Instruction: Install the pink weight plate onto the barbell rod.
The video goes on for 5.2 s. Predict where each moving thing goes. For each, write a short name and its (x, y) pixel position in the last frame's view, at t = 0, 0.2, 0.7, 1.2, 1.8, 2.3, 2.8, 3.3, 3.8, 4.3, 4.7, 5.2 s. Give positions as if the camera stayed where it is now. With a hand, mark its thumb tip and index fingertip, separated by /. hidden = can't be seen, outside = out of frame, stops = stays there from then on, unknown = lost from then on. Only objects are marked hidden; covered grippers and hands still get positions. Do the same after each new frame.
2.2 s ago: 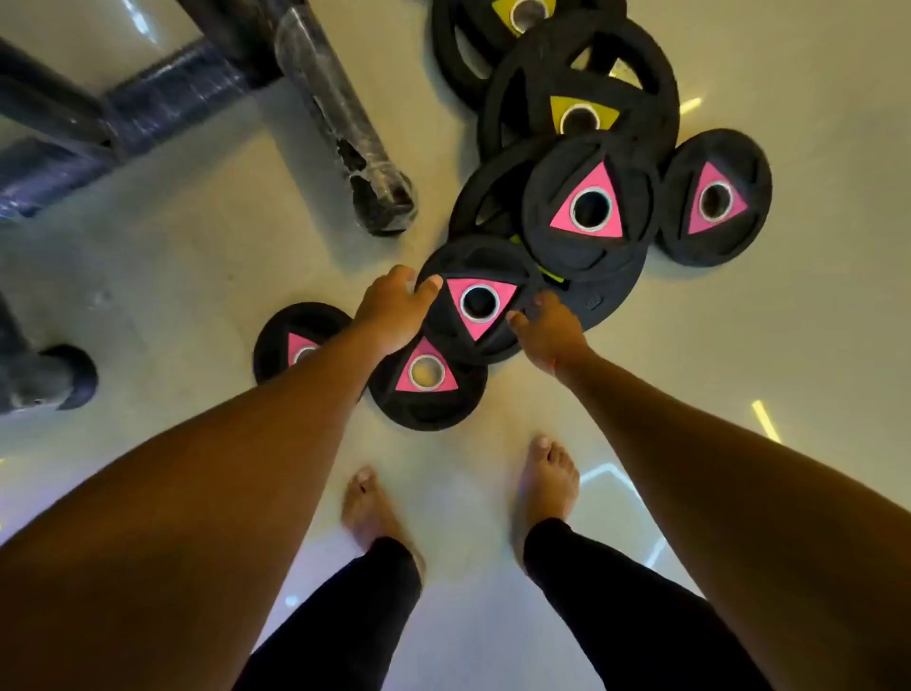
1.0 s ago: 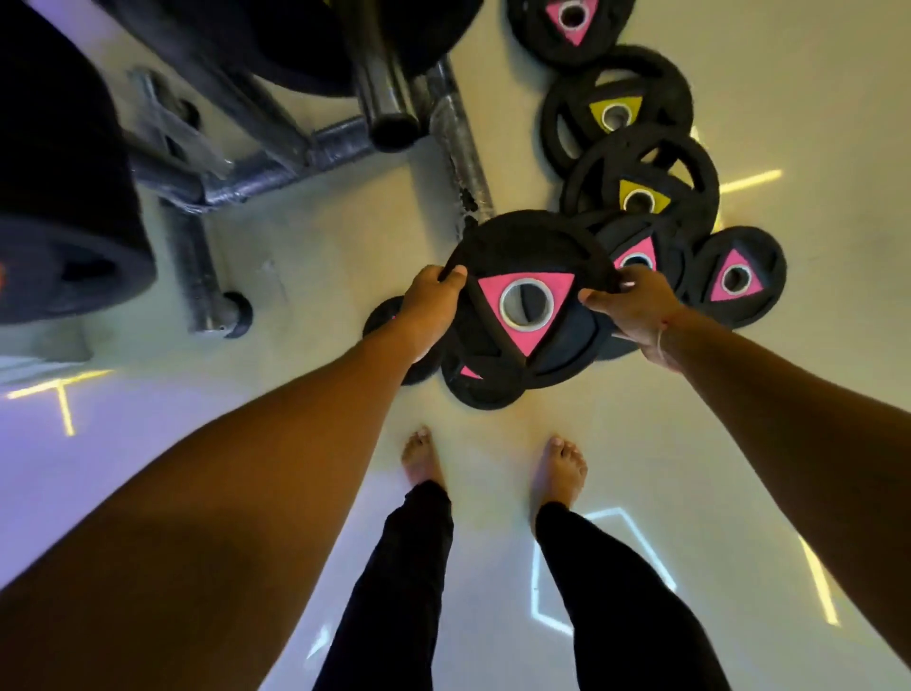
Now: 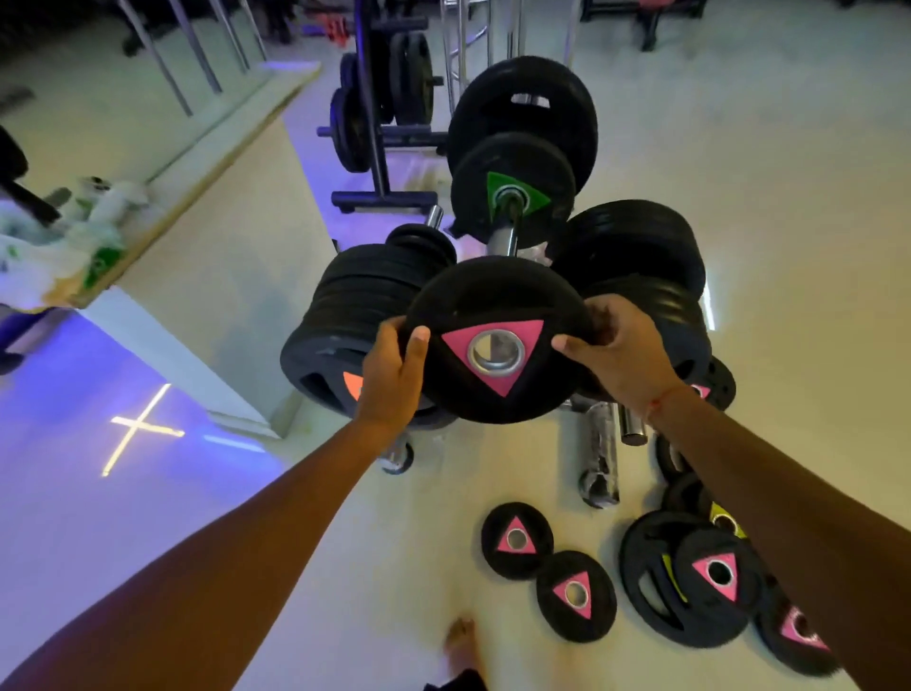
black weight plate with pink triangle: (497, 348) (480, 329) (488, 296) (503, 214) (509, 192) stops
black weight plate with pink triangle: (517, 540) (517, 540) (517, 540) (517, 540) (517, 540) (517, 540) (517, 540) (518, 536) (520, 540) (539, 554) (523, 518) (504, 448)
left hand: (420, 327)/(411, 323) (412, 311)/(405, 306) (432, 285)/(429, 281) (455, 209)/(450, 204) (460, 191)/(450, 191) (471, 305)/(465, 297) (554, 490)/(547, 479) (513, 529)/(496, 517) (500, 517)/(494, 528) (516, 518)/(512, 533) (493, 494)/(495, 514) (442, 400)/(441, 422)
right hand: (554, 343)/(577, 322) (539, 328)/(561, 305) (542, 298)/(561, 275) (552, 216)/(571, 204) (555, 198)/(572, 191) (552, 313)/(563, 305) (605, 535)/(620, 529) (544, 547)/(556, 547) (542, 539)/(549, 539) (549, 542)/(559, 538) (556, 511)/(561, 495) (558, 438)/(567, 415)

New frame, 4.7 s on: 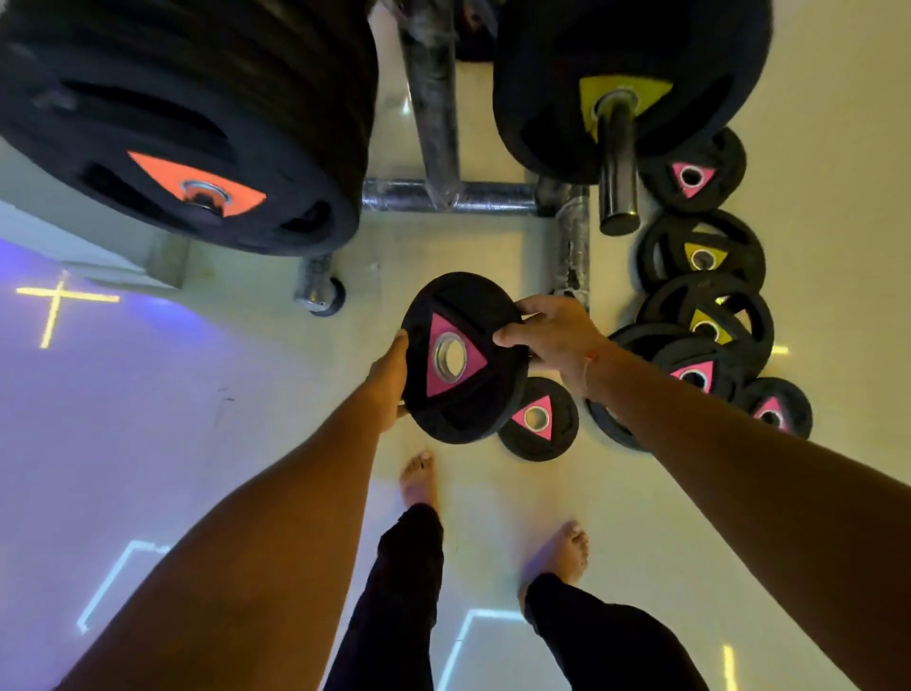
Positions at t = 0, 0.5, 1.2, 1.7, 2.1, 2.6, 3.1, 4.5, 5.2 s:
black weight plate with pink triangle: (455, 356) (331, 229) outside outside outside outside stops
black weight plate with pink triangle: (537, 419) (537, 419) (537, 419) (537, 419) (537, 419) (537, 419) (537, 419) (532, 422) (581, 412)
left hand: (408, 329)/(420, 355) outside/(195, 187) outside outside outside outside (368, 81)/(379, 108) (518, 382)/(504, 392) (568, 363)/(539, 368)
right hand: (495, 344)/(503, 321) (427, 159)/(464, 107) outside outside outside outside (497, 138)/(508, 139) (555, 414)/(573, 427) (621, 402)/(641, 413)

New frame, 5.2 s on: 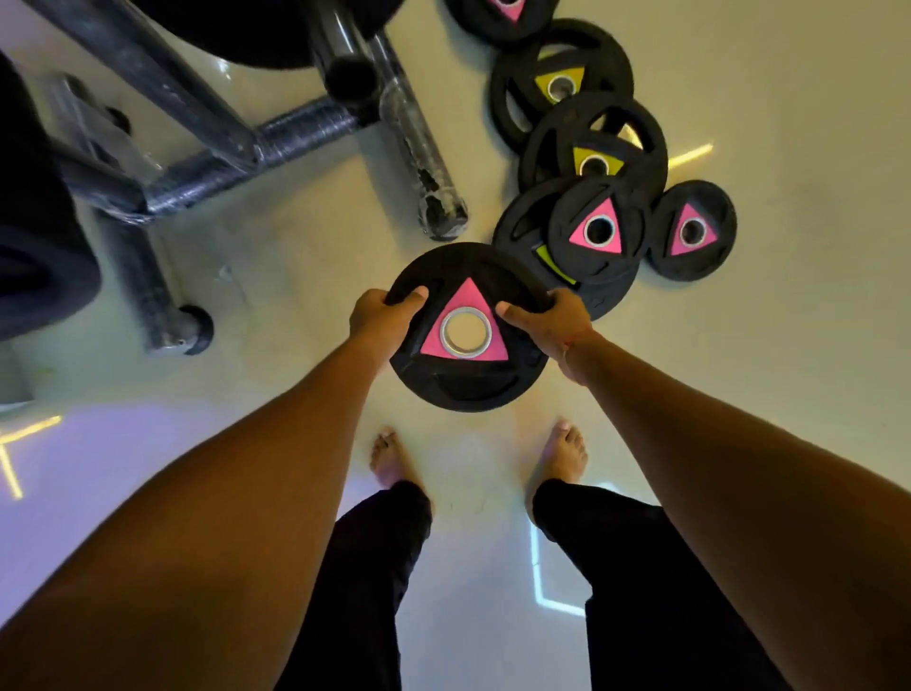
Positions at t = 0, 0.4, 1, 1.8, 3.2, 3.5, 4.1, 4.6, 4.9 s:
black weight plate with pink triangle: (467, 331) (338, 282) hidden hidden hidden hidden hidden hidden hidden
left hand: (422, 286)/(403, 305) (182, 183)/(195, 235) unknown
right hand: (495, 301)/(531, 299) (374, 220)/(467, 206) unknown

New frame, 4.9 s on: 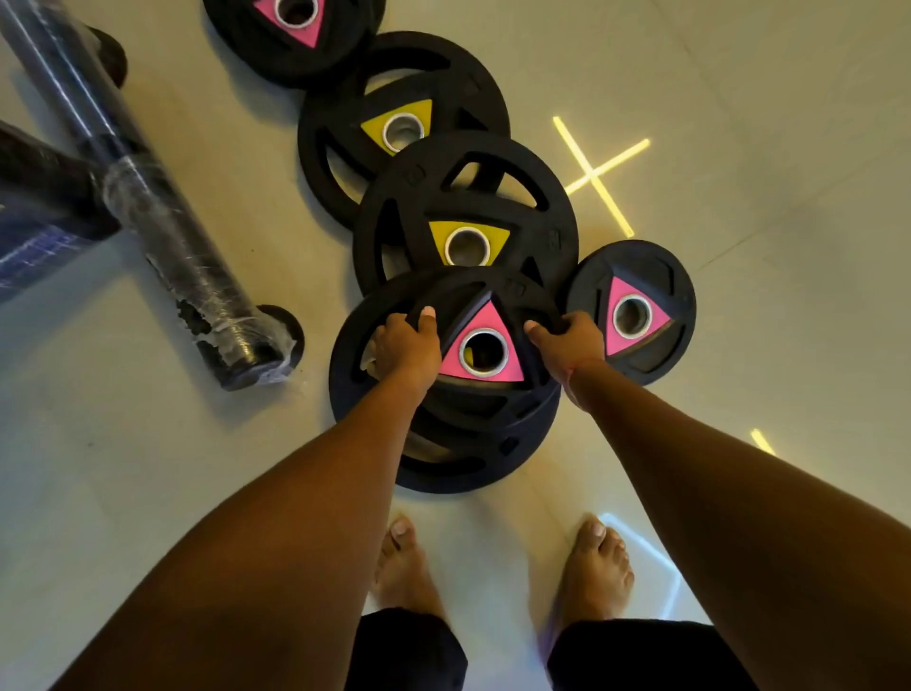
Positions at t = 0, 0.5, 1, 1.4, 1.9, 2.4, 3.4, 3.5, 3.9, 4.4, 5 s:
left hand: (423, 305)/(401, 315) (347, 289)/(344, 322) unknown
right hand: (524, 324)/(556, 323) (543, 273)/(579, 280) unknown

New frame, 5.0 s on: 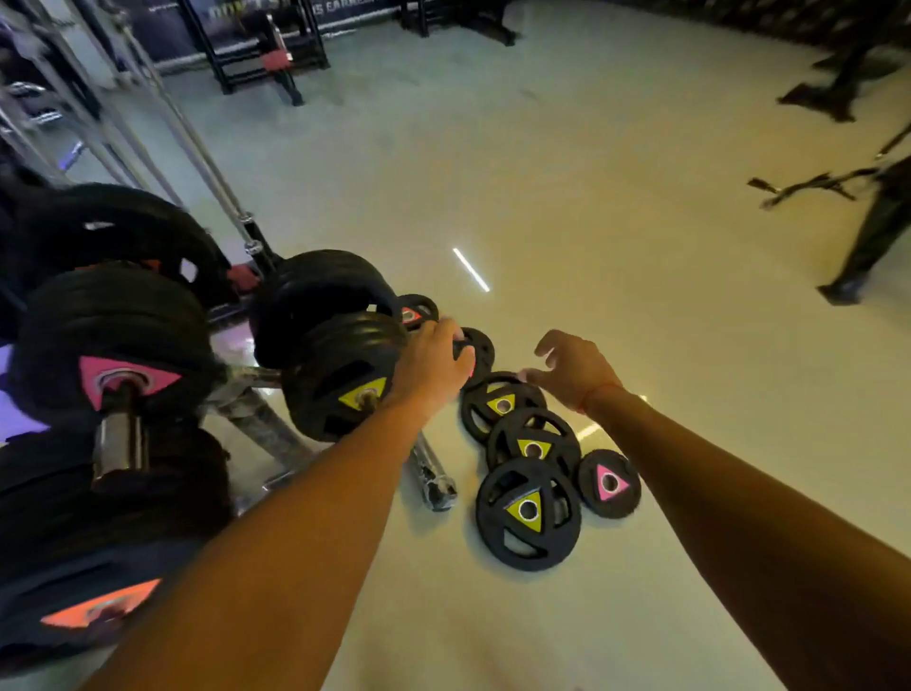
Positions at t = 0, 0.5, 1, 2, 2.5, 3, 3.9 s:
black weight plate with pink triangle: (609, 483) (609, 483) (609, 483) (614, 481) (630, 441) (578, 372) (223, 480)
left hand: (469, 346)/(459, 340) (568, 408)/(556, 402) (613, 440)/(598, 436) (590, 471)/(573, 483) (606, 423)/(593, 435) (519, 364)/(515, 385) (77, 487)/(100, 539)
right hand: (520, 375)/(538, 359) (608, 419)/(620, 411) (642, 443)/(648, 433) (620, 464)/(629, 462) (638, 430)/(641, 422) (598, 344)/(598, 334) (244, 409)/(254, 393)

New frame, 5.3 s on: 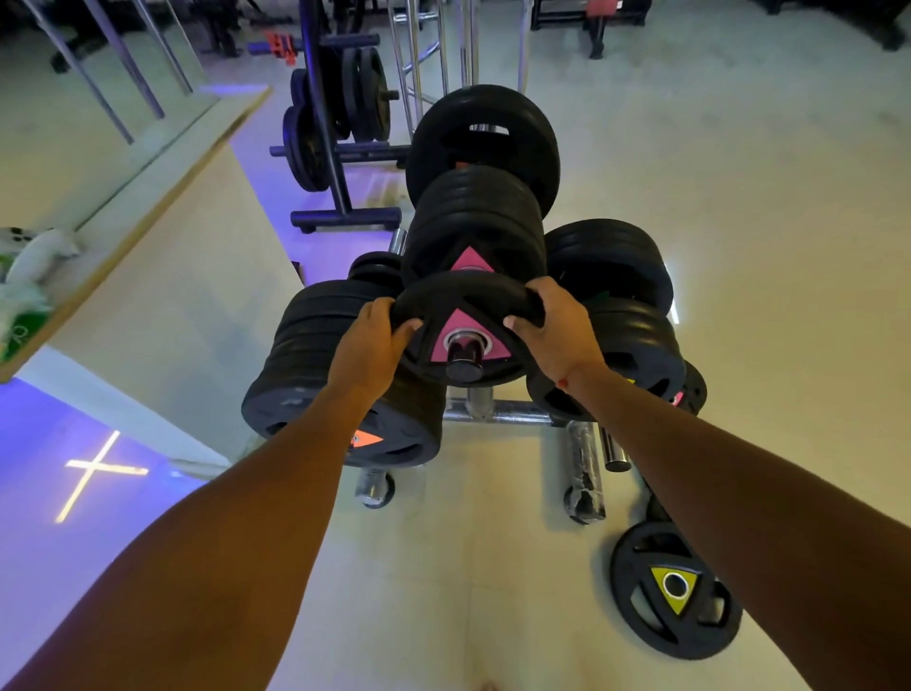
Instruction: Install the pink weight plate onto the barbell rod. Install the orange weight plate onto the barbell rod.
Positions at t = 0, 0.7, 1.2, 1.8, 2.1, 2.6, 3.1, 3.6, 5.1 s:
black weight plate with pink triangle: (467, 339) (473, 288) (524, 294) hidden hidden hidden hidden hidden hidden
black weight plate with pink triangle: (668, 397) (668, 397) (668, 397) (668, 397) (668, 397) (668, 397) (668, 397) (668, 396) (767, 324)
left hand: (417, 318)/(395, 309) (427, 273)/(404, 261) (709, 278)/(701, 249) outside (909, 341)/(868, 311) (805, 314)/(766, 314) (729, 344)/(707, 354) (660, 402)/(654, 417) (754, 342)/(757, 359)
right hand: (506, 318)/(520, 293) (524, 276)/(544, 259) (739, 359)/(747, 316) outside outside (867, 288)/(834, 277) (744, 326)/(723, 323) (672, 371)/(665, 370) (762, 293)/(756, 300)

